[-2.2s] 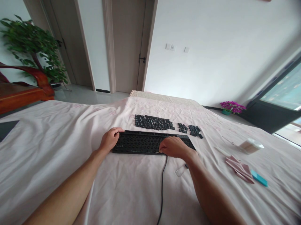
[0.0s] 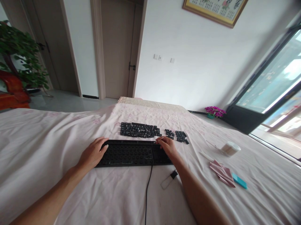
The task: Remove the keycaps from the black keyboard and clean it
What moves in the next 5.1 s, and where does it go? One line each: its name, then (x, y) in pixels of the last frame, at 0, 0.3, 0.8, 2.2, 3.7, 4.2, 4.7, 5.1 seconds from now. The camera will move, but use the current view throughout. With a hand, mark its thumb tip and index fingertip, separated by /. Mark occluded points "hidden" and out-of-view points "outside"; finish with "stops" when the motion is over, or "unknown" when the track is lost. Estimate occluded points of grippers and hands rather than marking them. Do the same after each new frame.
cotton swab: (156, 142) (156, 144) (157, 147) (161, 149) (175, 146) (167, 149) (171, 149) (175, 149)
right hand: (159, 141)/(157, 141) (159, 143)/(156, 143) (161, 146)/(158, 146) (164, 149)/(161, 149) (177, 144)/(175, 145) (170, 148)/(166, 148) (173, 148)/(171, 149) (177, 147)/(174, 149)

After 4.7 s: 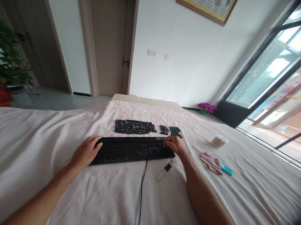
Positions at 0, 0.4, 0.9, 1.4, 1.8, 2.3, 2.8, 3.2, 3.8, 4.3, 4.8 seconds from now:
cotton swab: (166, 144) (169, 143) (163, 145) (168, 146) (169, 147) (165, 150) (170, 148) (162, 142) (164, 145) (166, 150) (164, 140)
right hand: (167, 143)/(165, 143) (170, 141)/(169, 143) (166, 144)/(162, 144) (170, 145)/(167, 146) (171, 144)/(169, 146) (168, 149)/(164, 150) (171, 146)/(169, 147) (164, 141)/(161, 141) (168, 145)/(164, 146) (168, 150)/(166, 152) (166, 142)/(163, 141)

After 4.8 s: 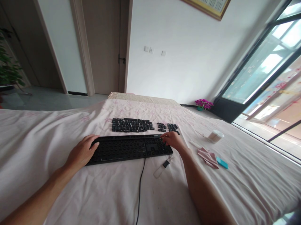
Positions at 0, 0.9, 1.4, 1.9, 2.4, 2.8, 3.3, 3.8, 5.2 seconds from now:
cotton swab: (162, 137) (166, 145) (165, 139) (169, 146) (167, 142) (165, 144) (138, 140) (136, 140) (132, 141)
right hand: (163, 139)/(161, 138) (167, 144)/(166, 145) (166, 139)/(165, 140) (171, 145)/(169, 148) (168, 142)/(167, 143) (165, 142)/(164, 144) (140, 137)/(138, 140) (138, 137)/(137, 140) (135, 139)/(133, 141)

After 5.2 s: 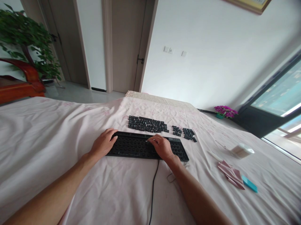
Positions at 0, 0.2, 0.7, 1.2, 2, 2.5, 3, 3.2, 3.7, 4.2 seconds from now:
cotton swab: (148, 141) (150, 143) (153, 151) (149, 149) (145, 141) (149, 149) (149, 154) (148, 153) (143, 140) (143, 141)
right hand: (151, 140)/(148, 141) (152, 140)/(151, 143) (152, 145)/(153, 151) (151, 144)/(149, 149) (148, 141)/(145, 142) (151, 144)/(149, 149) (150, 148)/(149, 153) (150, 147)/(148, 151) (146, 140)/(143, 140) (145, 141)/(142, 142)

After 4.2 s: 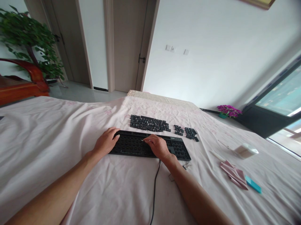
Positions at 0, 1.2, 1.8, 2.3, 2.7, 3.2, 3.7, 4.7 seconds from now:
cotton swab: (144, 140) (149, 153) (142, 138) (141, 140) (143, 147) (145, 152) (140, 139) (138, 146)
right hand: (147, 140)/(143, 141) (150, 148)/(149, 153) (145, 141)/(140, 139) (143, 142)/(139, 142) (145, 142)/(144, 148) (147, 147)/(146, 153) (145, 137)/(141, 138) (140, 141)/(138, 146)

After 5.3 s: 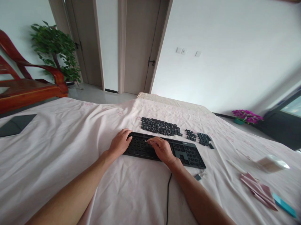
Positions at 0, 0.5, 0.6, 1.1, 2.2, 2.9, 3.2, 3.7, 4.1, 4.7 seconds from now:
cotton swab: (147, 141) (145, 140) (145, 141) (147, 148) (146, 143) (150, 142) (148, 143) (143, 138) (140, 139) (140, 144)
left hand: (131, 137)/(133, 131) (131, 137)/(133, 131) (131, 137)/(133, 131) (132, 137)/(134, 131) (146, 140)/(146, 142) (149, 144)/(148, 147) (146, 141)/(144, 145) (123, 132)/(125, 130) stops
right hand: (152, 141)/(148, 142) (147, 140)/(143, 141) (147, 141)/(144, 142) (151, 143)/(148, 146) (152, 143)/(149, 136) (155, 138)/(153, 140) (151, 140)/(151, 141) (147, 139)/(147, 139) (144, 142)/(142, 141) (145, 146)/(142, 148)

